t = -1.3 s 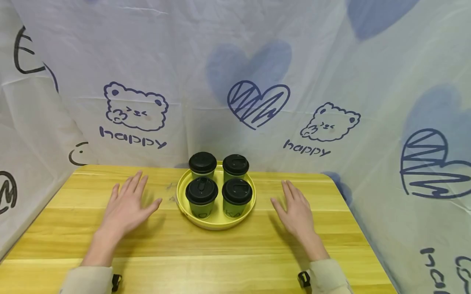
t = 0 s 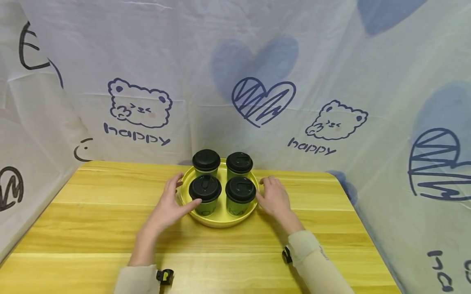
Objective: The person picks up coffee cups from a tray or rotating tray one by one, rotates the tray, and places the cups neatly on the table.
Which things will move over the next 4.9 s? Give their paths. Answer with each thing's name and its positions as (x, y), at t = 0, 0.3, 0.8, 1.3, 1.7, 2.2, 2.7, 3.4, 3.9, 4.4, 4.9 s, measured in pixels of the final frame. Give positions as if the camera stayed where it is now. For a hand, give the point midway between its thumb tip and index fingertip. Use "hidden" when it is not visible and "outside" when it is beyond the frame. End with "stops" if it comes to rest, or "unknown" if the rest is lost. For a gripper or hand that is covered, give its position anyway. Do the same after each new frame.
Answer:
green coffee cup with black lid: (205, 195) (205, 195) (206, 196) (206, 196) (206, 197) (205, 194) (200, 188) (181, 174) (159, 165) (143, 162) (129, 159)
left hand: (192, 184) (197, 190) (201, 191) (205, 192) (205, 193) (203, 190) (200, 185) (181, 173) (161, 165) (145, 162) (132, 158)

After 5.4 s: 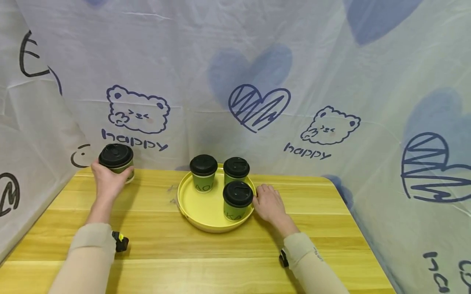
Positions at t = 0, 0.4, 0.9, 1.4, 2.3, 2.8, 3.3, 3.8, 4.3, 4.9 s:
left hand: (120, 161) (118, 163) (115, 167) (116, 168) (115, 162) (140, 164) (170, 172) (182, 185) stops

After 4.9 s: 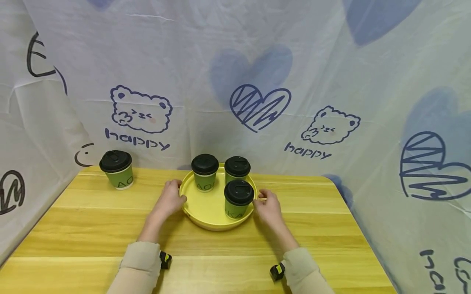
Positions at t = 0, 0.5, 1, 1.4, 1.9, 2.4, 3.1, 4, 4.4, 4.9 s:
green coffee cup with black lid: (238, 199) (238, 199) (238, 199) (236, 201) (234, 201) (231, 203) (227, 204) (221, 205) (219, 205) (215, 205)

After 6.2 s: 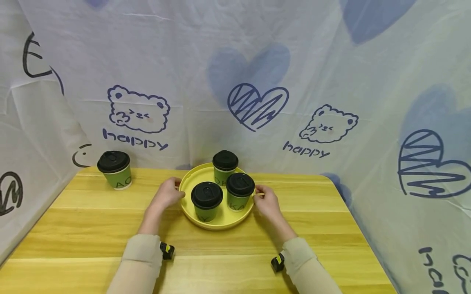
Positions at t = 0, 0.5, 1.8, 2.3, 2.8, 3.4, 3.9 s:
green coffee cup with black lid: (207, 202) (203, 201) (197, 197) (196, 194) (194, 192) (193, 188) (193, 186)

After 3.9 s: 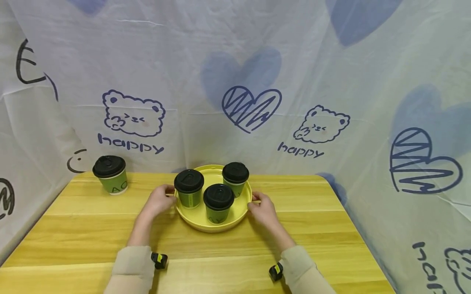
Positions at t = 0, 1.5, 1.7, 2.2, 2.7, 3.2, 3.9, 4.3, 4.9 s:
green coffee cup with black lid: (189, 189) (189, 187) (189, 187) (189, 187) (189, 186) (189, 187) (186, 183) (180, 177) (164, 168)
left hand: (177, 191) (178, 193) (178, 192) (179, 185) (186, 179) (189, 184) (186, 180) (180, 173) (166, 166)

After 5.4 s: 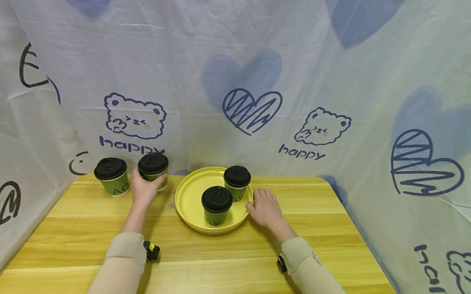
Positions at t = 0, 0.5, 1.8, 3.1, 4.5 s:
green coffee cup with black lid: (154, 171) (146, 174) stops
left hand: (156, 168) (148, 170) (147, 176) (171, 188) (179, 194)

